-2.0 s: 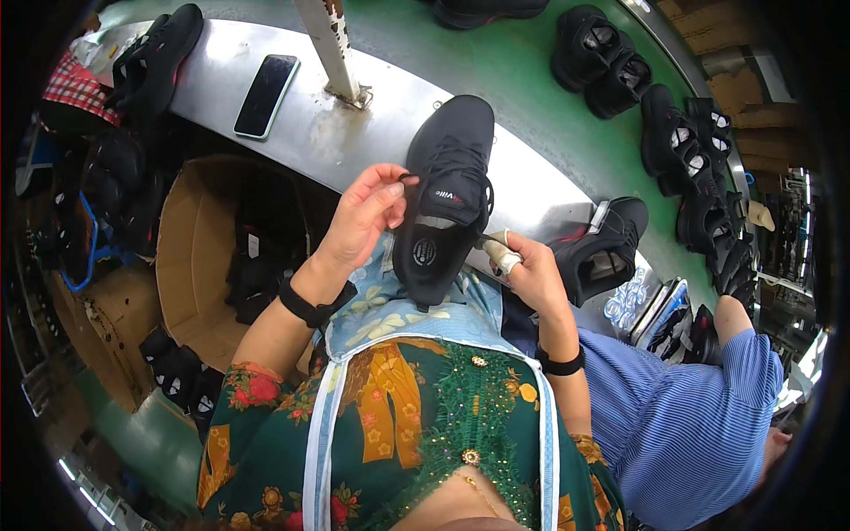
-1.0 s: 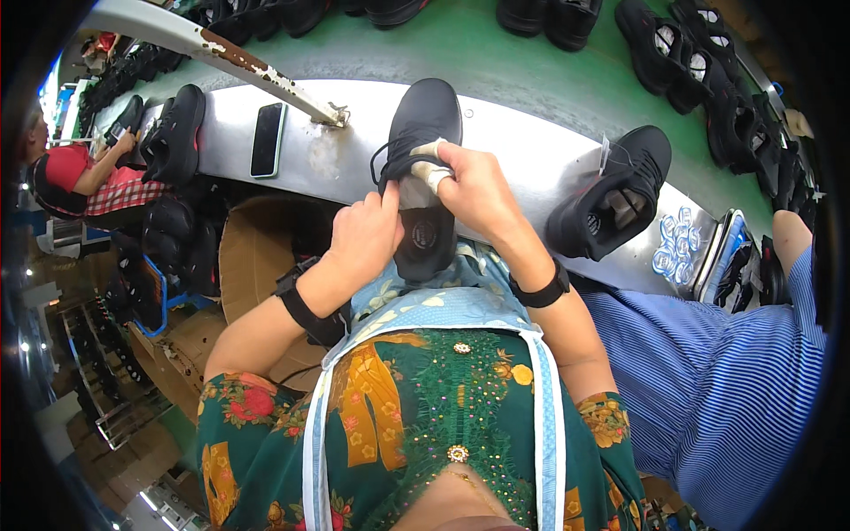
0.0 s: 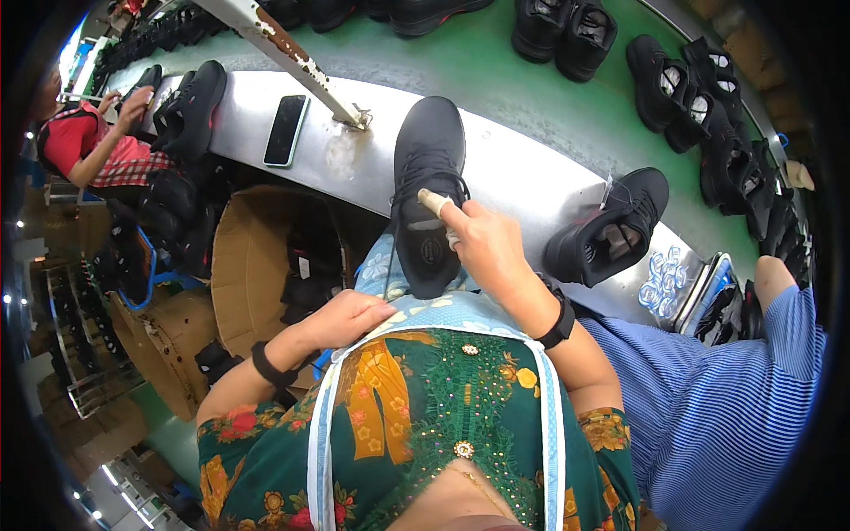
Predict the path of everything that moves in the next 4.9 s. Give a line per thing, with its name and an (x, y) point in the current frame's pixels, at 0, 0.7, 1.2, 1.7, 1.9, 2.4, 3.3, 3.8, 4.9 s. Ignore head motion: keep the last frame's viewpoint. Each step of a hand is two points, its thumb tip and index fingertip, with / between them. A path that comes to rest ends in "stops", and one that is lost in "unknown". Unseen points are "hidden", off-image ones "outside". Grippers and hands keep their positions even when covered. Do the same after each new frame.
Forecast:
black lace-up sneaker: (429, 194) (430, 184) (423, 182) (438, 185) (437, 180) (440, 184) (446, 183) (450, 182) (437, 177)
left hand: (392, 311)/(375, 325) (456, 189)/(457, 190) (504, 120)/(486, 155) (465, 124)/(494, 153) (455, 110)/(494, 145) (359, 169)/(355, 198) (443, 158)/(436, 157) (415, 154)/(413, 161) (425, 150)/(422, 157)
right hand: (460, 233)/(431, 196) (531, 237)/(502, 211) (548, 145)/(552, 106) (435, 210)/(419, 258) (470, 156)/(441, 187) (510, 183)/(490, 196) (462, 157)/(458, 134) (489, 148)/(490, 130) (460, 159)/(470, 129)

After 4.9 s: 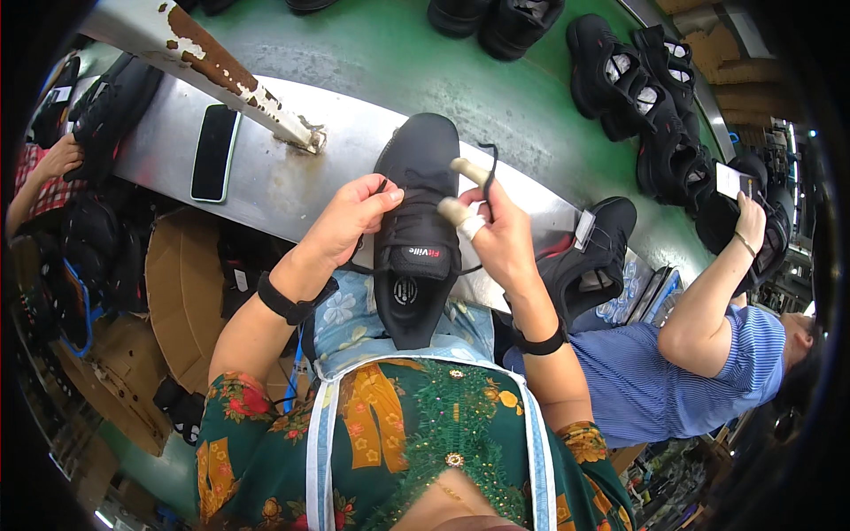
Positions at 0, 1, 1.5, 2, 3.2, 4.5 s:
left hand: (399, 191)/(395, 198) (378, 225)/(370, 225) (379, 208)/(372, 207) (397, 232)/(391, 224) (394, 228)/(385, 223) (371, 264)/(361, 259)
right hand: (447, 210)/(457, 171) (460, 216)/(450, 189) (454, 197)/(447, 173) (441, 232)/(437, 179) (461, 214)/(465, 169) (477, 248)/(460, 197)

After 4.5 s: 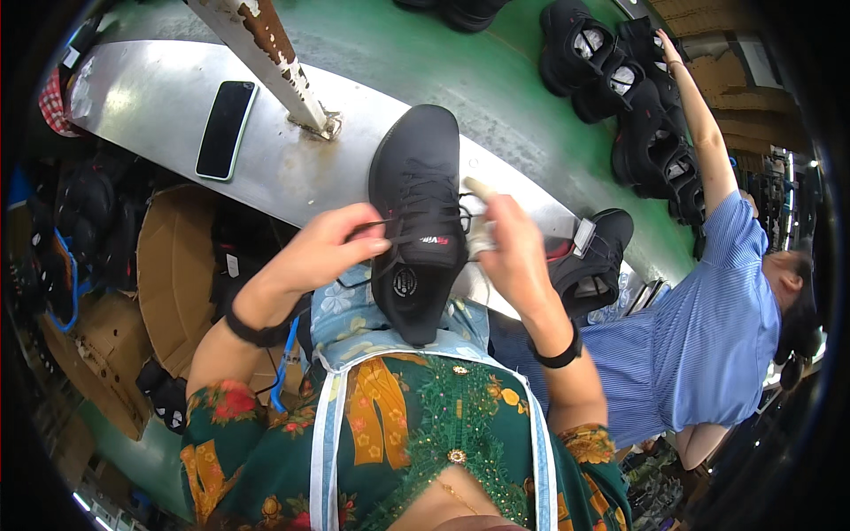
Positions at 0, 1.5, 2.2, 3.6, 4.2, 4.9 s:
black lace-up sneaker: (417, 223) (422, 221) (441, 227) (467, 286) (470, 224) (459, 239)
left hand: (376, 245)/(366, 240) (476, 221)/(467, 224) (294, 193)/(331, 286) (481, 232)/(495, 212) (438, 299)/(457, 284) (440, 233)/(455, 226)
right hand: (482, 239)/(470, 187) (490, 216)/(494, 183) (470, 187)/(456, 161) (565, 60)/(534, 31) (474, 260)/(456, 235) (455, 297)/(452, 279)

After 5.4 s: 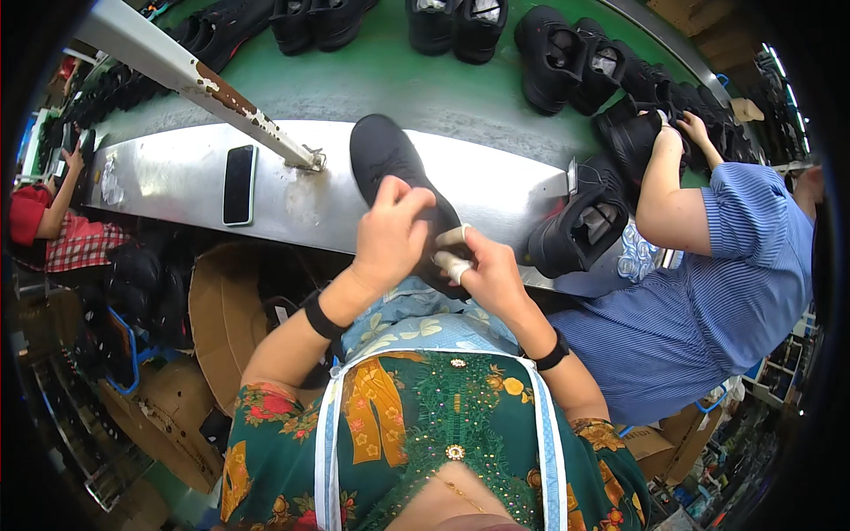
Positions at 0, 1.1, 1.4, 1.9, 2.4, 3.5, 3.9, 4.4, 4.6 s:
black lace-up sneaker: (409, 199) (399, 224) (391, 220) (394, 228) (389, 220) (373, 195) (353, 201) (125, 227) (141, 145)
black sneaker with hang tag: (579, 223) (579, 223) (579, 223) (579, 223) (579, 223) (434, 226) (404, 254) (177, 229) (181, 151)
left hand: (417, 219)/(429, 202) (454, 238)/(451, 222) (450, 232)/(448, 215) (435, 198)/(432, 183) (441, 196)/(428, 204) (372, 251)/(355, 246) (359, 275)/(346, 263) (158, 256)/(153, 252) (164, 180)/(161, 178)
right hand: (442, 264)/(442, 247) (449, 238)/(450, 217) (470, 241)/(461, 215) (465, 236)/(445, 218) (467, 247)/(465, 232) (447, 263)/(470, 214) (474, 179)/(463, 168) (302, 100)/(294, 87) (347, 171)/(347, 176)

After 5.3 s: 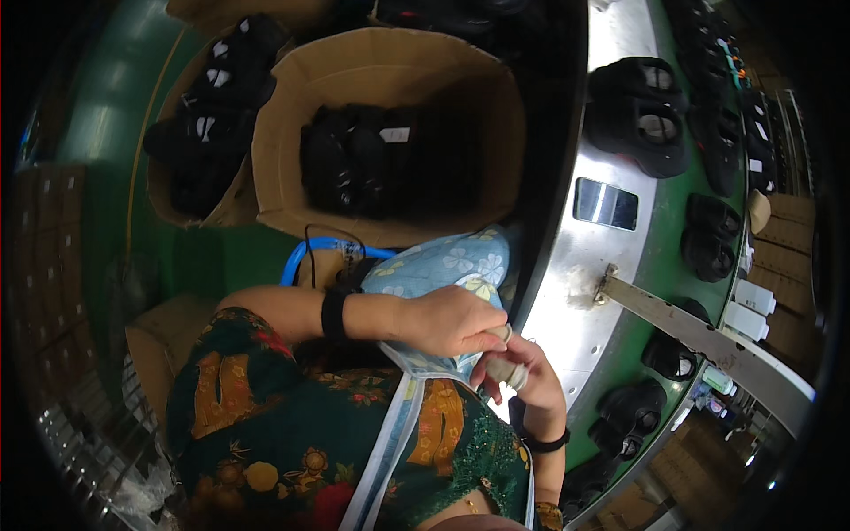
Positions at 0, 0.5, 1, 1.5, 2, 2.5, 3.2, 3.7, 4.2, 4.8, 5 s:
black lace-up sneaker: (325, 159) (325, 159) (326, 163) (328, 163) (317, 160) (307, 115) (465, 334) (585, 418) (617, 412) (599, 402) (595, 359)
black sneaker with hang tag: (368, 159) (368, 159) (369, 170) (371, 172) (357, 174) (346, 147) (441, 389) (526, 456) (540, 412) (539, 437) (539, 431)
left hand: (501, 341)/(490, 332) (381, 196)/(376, 203) (343, 185)/(353, 204) (338, 191)/(345, 207) (318, 188)/(322, 188) (307, 156)/(304, 156) (445, 394)/(458, 384) (558, 453)/(569, 447) (505, 439)/(500, 436) (545, 387)/(573, 394) (548, 329)/(565, 336)
right hand: (495, 358)/(479, 335) (576, 323)/(580, 318) (581, 345)/(587, 340) (584, 344)/(590, 337) (580, 338)/(586, 331) (521, 267)/(519, 252) (530, 409)/(540, 355) (546, 465)/(575, 451) (522, 417)/(553, 422) (510, 439)/(549, 445) (505, 433)/(547, 442)

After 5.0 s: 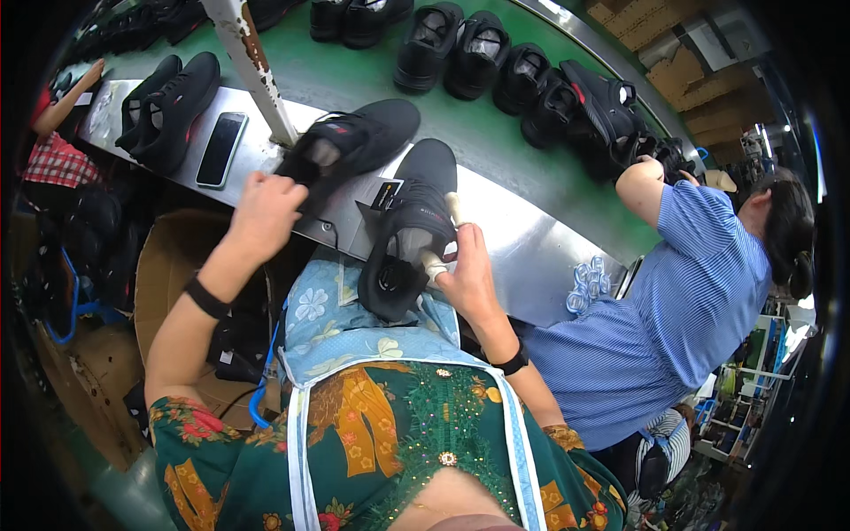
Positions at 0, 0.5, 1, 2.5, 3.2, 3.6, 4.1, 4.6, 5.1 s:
black lace-up sneaker: (345, 150) (310, 153) stops
black sneaker with hang tag: (409, 226) (414, 229) (413, 224) (426, 223) (434, 224) (441, 227) (427, 215) (464, 222) (436, 217)
left hand: (293, 216)/(298, 198) (409, 256)/(441, 245) (378, 264)/(400, 247) (425, 232)/(435, 217) (402, 242)/(445, 234) (435, 219)/(442, 218) (339, 243)/(334, 267) (456, 167)/(451, 188) (398, 186)/(419, 166)
right hand: (429, 261)/(454, 205) (425, 275)/(454, 223) (459, 262)/(475, 231) (439, 265)/(468, 221) (442, 265)/(464, 222) (480, 243)/(485, 214) (492, 271)/(484, 253) (507, 179)/(529, 144) (433, 184)/(418, 188)

